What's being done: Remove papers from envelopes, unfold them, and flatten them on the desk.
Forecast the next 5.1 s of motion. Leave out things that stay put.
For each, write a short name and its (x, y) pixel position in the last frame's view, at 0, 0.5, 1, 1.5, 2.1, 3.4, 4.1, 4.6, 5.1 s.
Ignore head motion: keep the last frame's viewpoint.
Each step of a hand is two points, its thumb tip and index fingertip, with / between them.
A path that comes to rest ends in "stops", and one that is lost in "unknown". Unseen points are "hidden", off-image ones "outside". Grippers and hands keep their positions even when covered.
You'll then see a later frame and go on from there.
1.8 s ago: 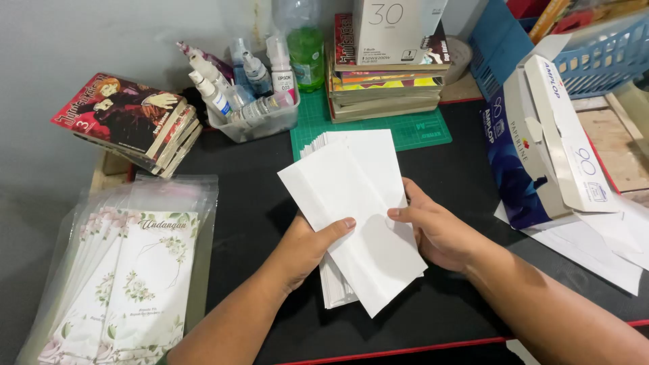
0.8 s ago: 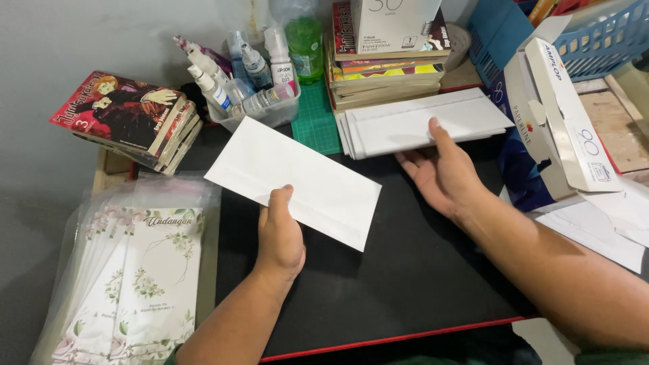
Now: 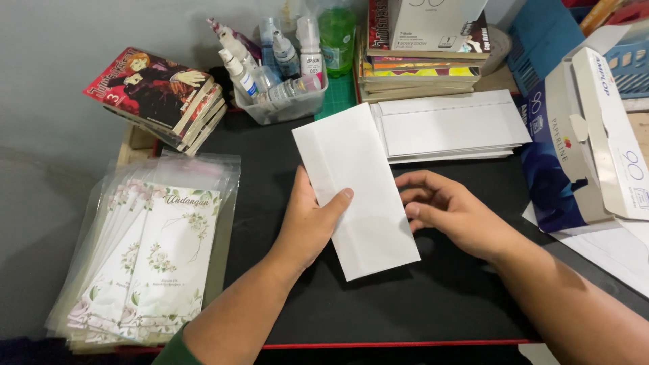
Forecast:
white envelope: (356, 190) (394, 185) (406, 173) (397, 171) (448, 165) (329, 168) (270, 187) stops
pale green printed form: hidden hidden hidden (357, 170) (330, 174) (447, 274) (368, 224) (387, 192) (396, 231)
left hand: (350, 194)/(331, 158) (336, 195)/(333, 149) (372, 204)/(369, 196) (363, 193)/(345, 199) (331, 178)/(316, 166) (396, 303)/(402, 277) (359, 236)/(354, 217) (365, 211)/(363, 200) (411, 256)/(383, 233)
right hand: (409, 209)/(394, 184) (420, 206)/(409, 175) (407, 205)/(406, 186) (406, 199)/(409, 173) (471, 163)/(465, 162) (354, 180)/(356, 168) (307, 196)/(298, 174) (429, 211)/(433, 185) (398, 263)/(383, 203)

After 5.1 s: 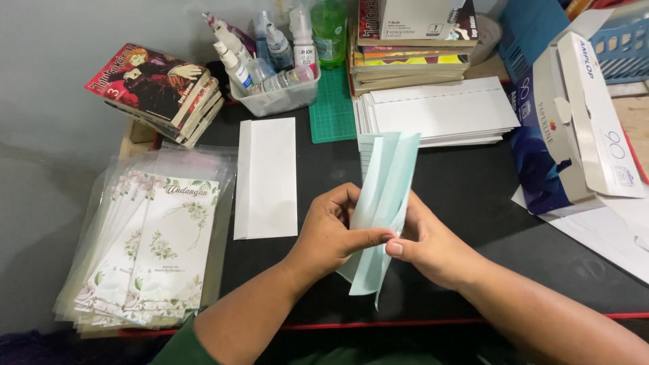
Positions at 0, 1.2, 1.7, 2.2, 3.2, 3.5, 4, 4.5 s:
pale green printed form: (383, 213) (428, 296) (390, 266) (392, 256) (404, 248) stops
left hand: (397, 236)/(372, 216) (277, 283)/(275, 278) (281, 278)/(304, 261) (425, 309)/(413, 249) (415, 309)/(371, 232) (400, 310)/(352, 230) (395, 272)/(393, 209) (407, 279)/(364, 197)
right hand: (385, 242)/(371, 188) (564, 316)/(538, 269) (549, 274)/(505, 266) (448, 265)/(452, 218) (415, 279)/(435, 217) (423, 282)/(443, 215) (401, 255)/(406, 202) (402, 255)/(434, 193)

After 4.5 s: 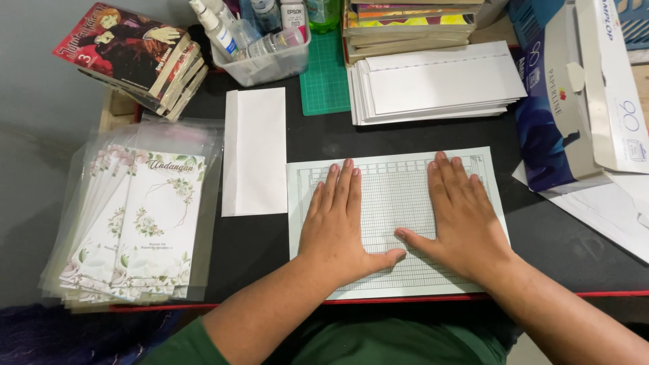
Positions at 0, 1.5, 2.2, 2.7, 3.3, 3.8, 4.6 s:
white envelope: (444, 78) (444, 78) (444, 78) (444, 78) (442, 84) (418, 128) (406, 115)
left hand: (400, 256)/(357, 172) (387, 257)/(377, 191) (386, 257)/(345, 175) (365, 246)/(346, 180) (364, 159)/(352, 133) (378, 174)/(373, 137) (353, 160)/(366, 146)
right hand: (395, 232)/(431, 168) (398, 256)/(412, 192) (409, 233)/(437, 183) (419, 203)/(426, 159) (446, 115)/(438, 109) (447, 144)/(437, 145) (438, 156)/(439, 148)

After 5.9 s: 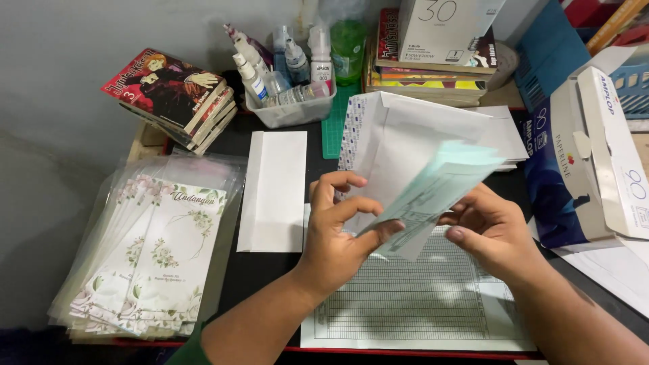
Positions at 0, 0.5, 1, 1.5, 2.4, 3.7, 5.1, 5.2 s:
white envelope: (411, 152) (406, 164) (287, 175) (265, 196) (278, 179) stops
pale green printed form: (434, 198) (436, 202) (452, 189) (452, 183) (426, 199) (403, 167) (372, 158) (381, 184)
left hand: (399, 227)/(384, 218) (347, 193)/(377, 188) (267, 188)/(274, 172) (291, 198)/(254, 171) (389, 228)/(385, 200) (340, 179)/(310, 158) (362, 205)/(357, 181) (355, 211)/(357, 225)
right hand: (450, 230)/(443, 206) (460, 201)/(461, 198) (468, 193)/(461, 178) (469, 189)/(468, 179) (443, 212)/(438, 181) (499, 169)/(505, 148) (450, 231)/(434, 179) (560, 170)/(450, 163)

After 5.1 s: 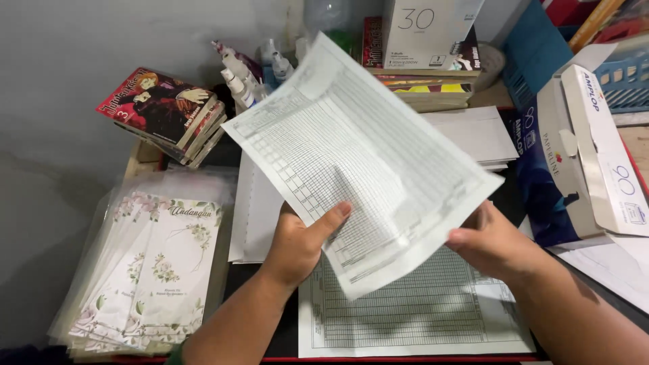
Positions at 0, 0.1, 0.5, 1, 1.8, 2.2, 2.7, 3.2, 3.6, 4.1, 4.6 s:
pale green printed form: (360, 167) (369, 193) (361, 247) (357, 234) (385, 162) (421, 275) (411, 285) (407, 283) (403, 281) (410, 278) (410, 278)
left hand: (350, 215)/(346, 190) (344, 221)/(348, 234) (314, 299)/(349, 271) (253, 209)/(299, 210) (276, 183)/(283, 174) (303, 273)/(261, 206) (307, 284)/(297, 273) (321, 312)/(310, 278) (318, 308)/(314, 280) (326, 311)/(338, 280) (457, 332)/(418, 259)
right hand: (440, 236)/(424, 184) (541, 174)/(434, 170) (497, 162)/(437, 163) (492, 185)/(494, 178) (525, 171)/(558, 149) (539, 261)/(551, 236) (499, 276)/(494, 257) (470, 281)/(464, 250) (468, 277)/(461, 247) (470, 274)/(463, 248) (472, 278)/(462, 235)

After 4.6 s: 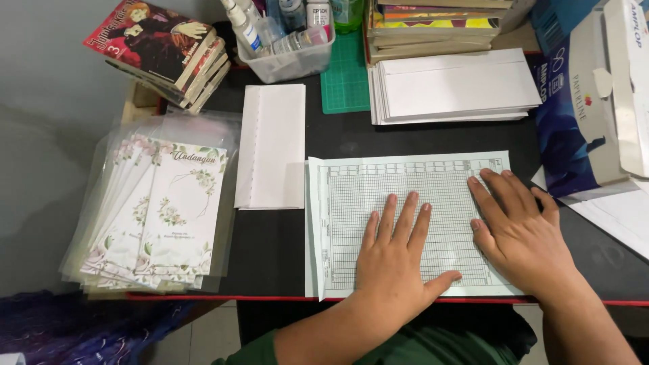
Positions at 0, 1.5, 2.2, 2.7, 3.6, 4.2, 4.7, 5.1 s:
left hand: (461, 274)/(426, 205) (389, 283)/(365, 206) (391, 282)/(363, 201) (386, 284)/(360, 202) (427, 257)/(403, 179) (382, 246)/(341, 167) (423, 262)/(399, 198) (387, 268)/(347, 193)
right hand: (478, 225)/(471, 183) (483, 223)/(477, 185) (448, 232)/(448, 182) (422, 237)/(431, 185) (436, 240)/(464, 175) stops

